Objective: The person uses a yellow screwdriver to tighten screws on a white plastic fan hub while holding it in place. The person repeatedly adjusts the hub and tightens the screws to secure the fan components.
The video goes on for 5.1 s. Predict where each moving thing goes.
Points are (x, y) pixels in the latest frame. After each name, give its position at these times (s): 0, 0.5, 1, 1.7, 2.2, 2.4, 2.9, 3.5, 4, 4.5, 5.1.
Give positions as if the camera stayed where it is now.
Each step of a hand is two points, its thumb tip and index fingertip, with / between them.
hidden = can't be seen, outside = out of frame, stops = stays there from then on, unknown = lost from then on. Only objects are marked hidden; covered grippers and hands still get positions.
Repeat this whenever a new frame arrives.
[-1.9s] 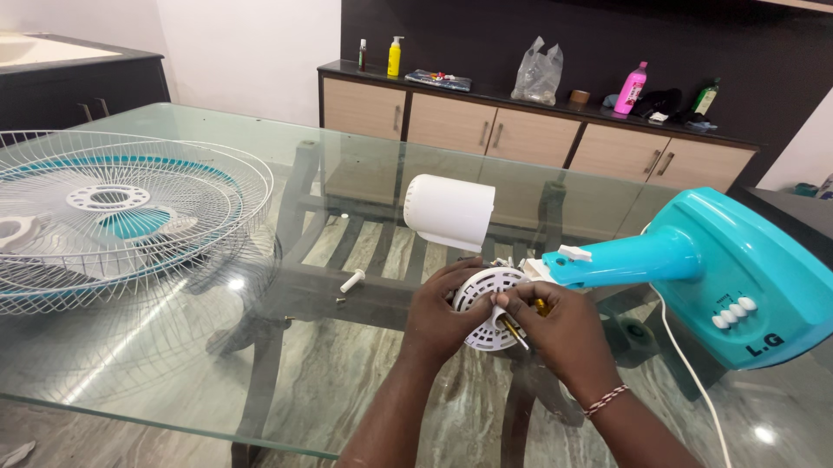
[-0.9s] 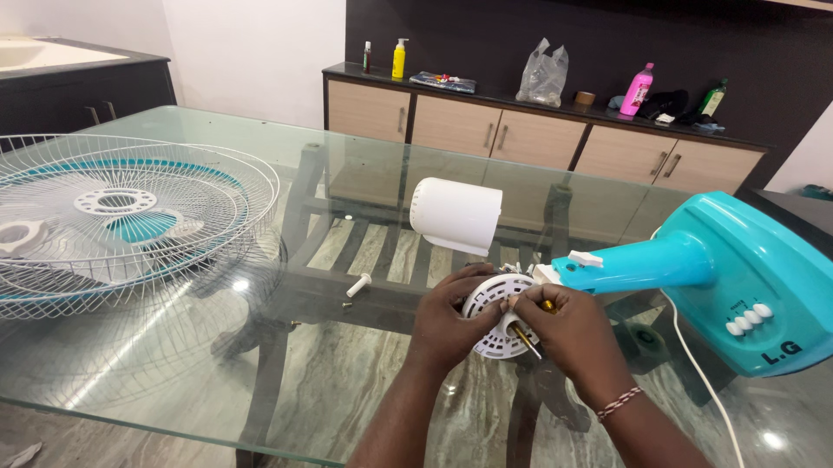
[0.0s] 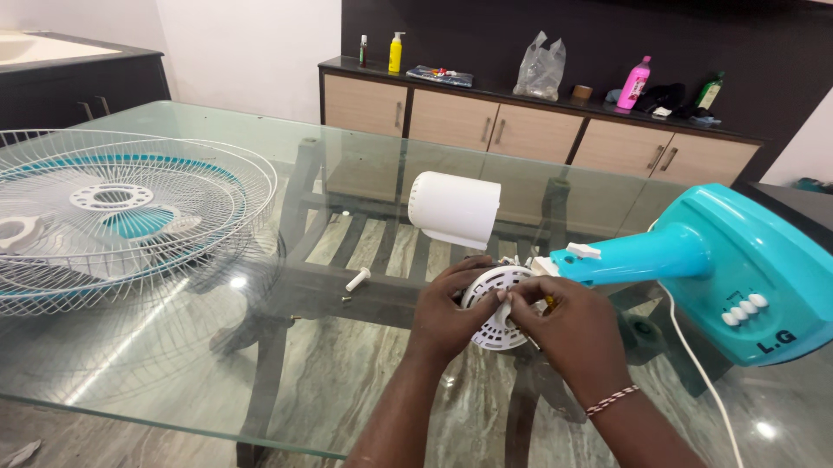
right hand: (510, 300)/(522, 290) (507, 299)/(523, 304) (514, 304)/(521, 292) (511, 307)/(515, 292) (521, 306)/(528, 299) (521, 309)/(524, 301) (513, 303)/(526, 300) (516, 301)/(522, 302) (518, 307)/(521, 304) stops

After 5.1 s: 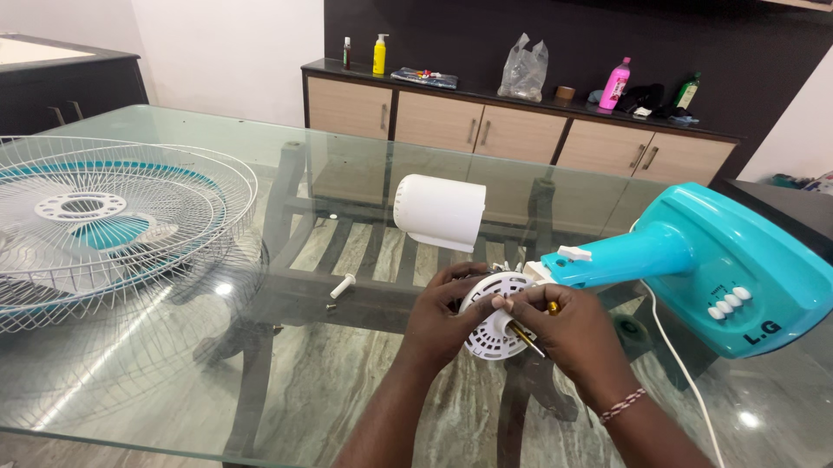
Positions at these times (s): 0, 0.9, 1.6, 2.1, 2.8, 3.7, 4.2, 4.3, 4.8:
yellow screwdriver: (552, 307) (555, 315) (555, 320) (594, 308) (567, 346) (528, 324) hidden hidden hidden
right hand: (503, 306)/(514, 314) (512, 304)/(512, 313) (513, 312)/(514, 320) (594, 312)/(601, 290) (566, 361)/(584, 352) (545, 353)/(541, 325) (509, 335)/(523, 322) (509, 327)/(524, 321) (513, 341)/(530, 333)

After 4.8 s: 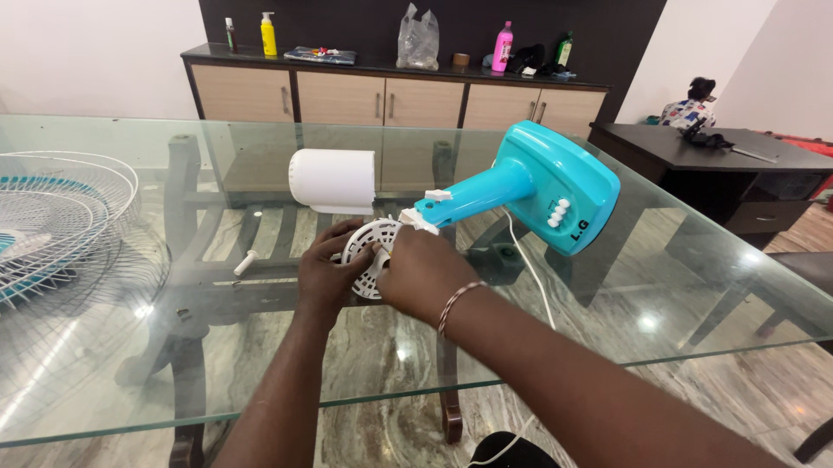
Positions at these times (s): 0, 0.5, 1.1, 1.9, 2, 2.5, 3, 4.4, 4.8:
right hand: (390, 271)/(405, 262) (396, 265)/(409, 268) (393, 258)/(414, 269) (389, 265)/(407, 227) (395, 263)/(404, 245) (393, 259)/(405, 259) (391, 260)/(402, 271) (392, 255)/(400, 261) (379, 251)/(393, 243)

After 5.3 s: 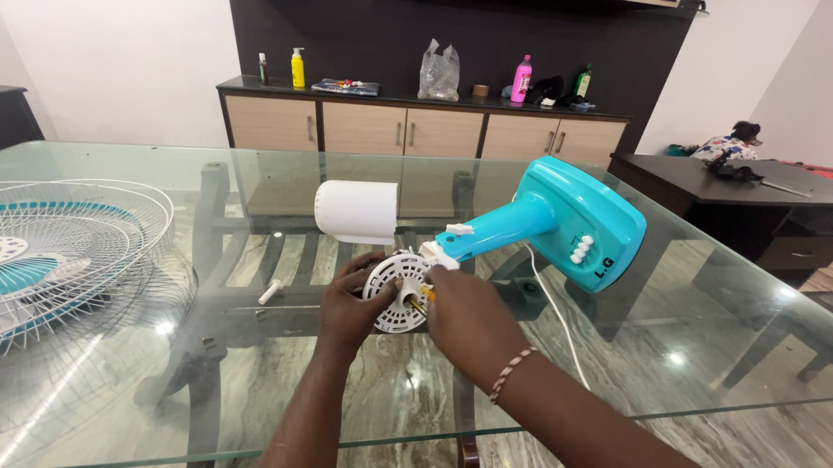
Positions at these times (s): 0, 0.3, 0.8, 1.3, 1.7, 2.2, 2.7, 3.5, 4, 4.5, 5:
yellow screwdriver: (427, 292) (430, 293) (430, 296) (420, 293) (413, 288) (417, 296) (419, 293) hidden hidden (453, 289) (451, 290)
left hand: (398, 286)/(393, 270) (397, 285)/(395, 268) (400, 284)/(396, 267) (396, 288)/(395, 268) (396, 287)/(395, 270) (395, 289)/(394, 268) (396, 287)/(396, 268) (394, 287)/(394, 269) (392, 287)/(391, 267) (394, 286)/(388, 257) (287, 310)/(277, 292)
right hand: (433, 301)/(432, 282) (428, 303)/(429, 290) (425, 302)/(430, 295) (419, 316)/(434, 287) (428, 313)/(435, 302) (417, 316)/(430, 296) (416, 300)/(430, 276) (419, 296)/(429, 310) (425, 289)/(429, 308) (443, 292)/(441, 302) (439, 290)/(441, 294)

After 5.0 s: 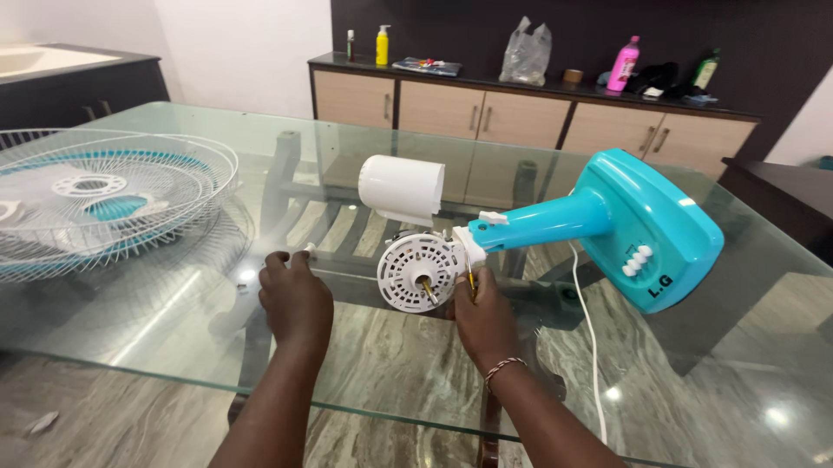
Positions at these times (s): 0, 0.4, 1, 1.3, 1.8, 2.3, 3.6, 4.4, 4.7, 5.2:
yellow screwdriver: (472, 279) (471, 278) (479, 279) (477, 272) (484, 261) (485, 263) (481, 260) stops
white slotted plastic fan hub: (418, 273) (417, 272) (419, 276) (419, 267) (428, 251) (428, 254) (422, 250) stops
small metal screw: hidden hidden hidden hidden hidden hidden (387, 262) (404, 262) stops
left hand: (309, 274)/(304, 255) (311, 269)/(310, 267) (296, 272)/(302, 269) (300, 265)/(302, 265) (299, 271)/(279, 257) (297, 271)/(286, 263) (384, 265)/(377, 258) (405, 264)/(398, 257) (401, 269)/(397, 262) (408, 266)/(398, 262)
right hand: (460, 278)/(463, 283) (457, 277)/(460, 284) (445, 284)/(474, 285) (443, 270)/(472, 264) (453, 254)/(479, 252) (453, 255)/(480, 254) (448, 254)/(476, 250) stops

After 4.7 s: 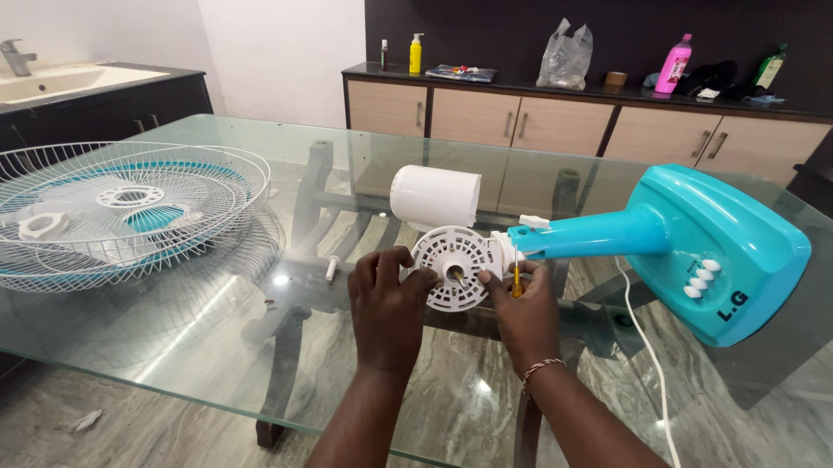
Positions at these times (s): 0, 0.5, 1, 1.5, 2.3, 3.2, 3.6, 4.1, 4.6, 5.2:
small metal screw: (439, 279) (440, 281) (440, 284) (411, 277) (445, 287) (443, 279) hidden hidden hidden hidden
left hand: (435, 288)/(431, 281) (442, 286)/(432, 281) (442, 289)/(429, 286) (407, 275)/(406, 281) (441, 289)/(435, 282) (441, 283)/(430, 281) (437, 278)/(431, 272) (436, 277)/(403, 256) (432, 272)/(423, 263) (430, 277)/(422, 267)

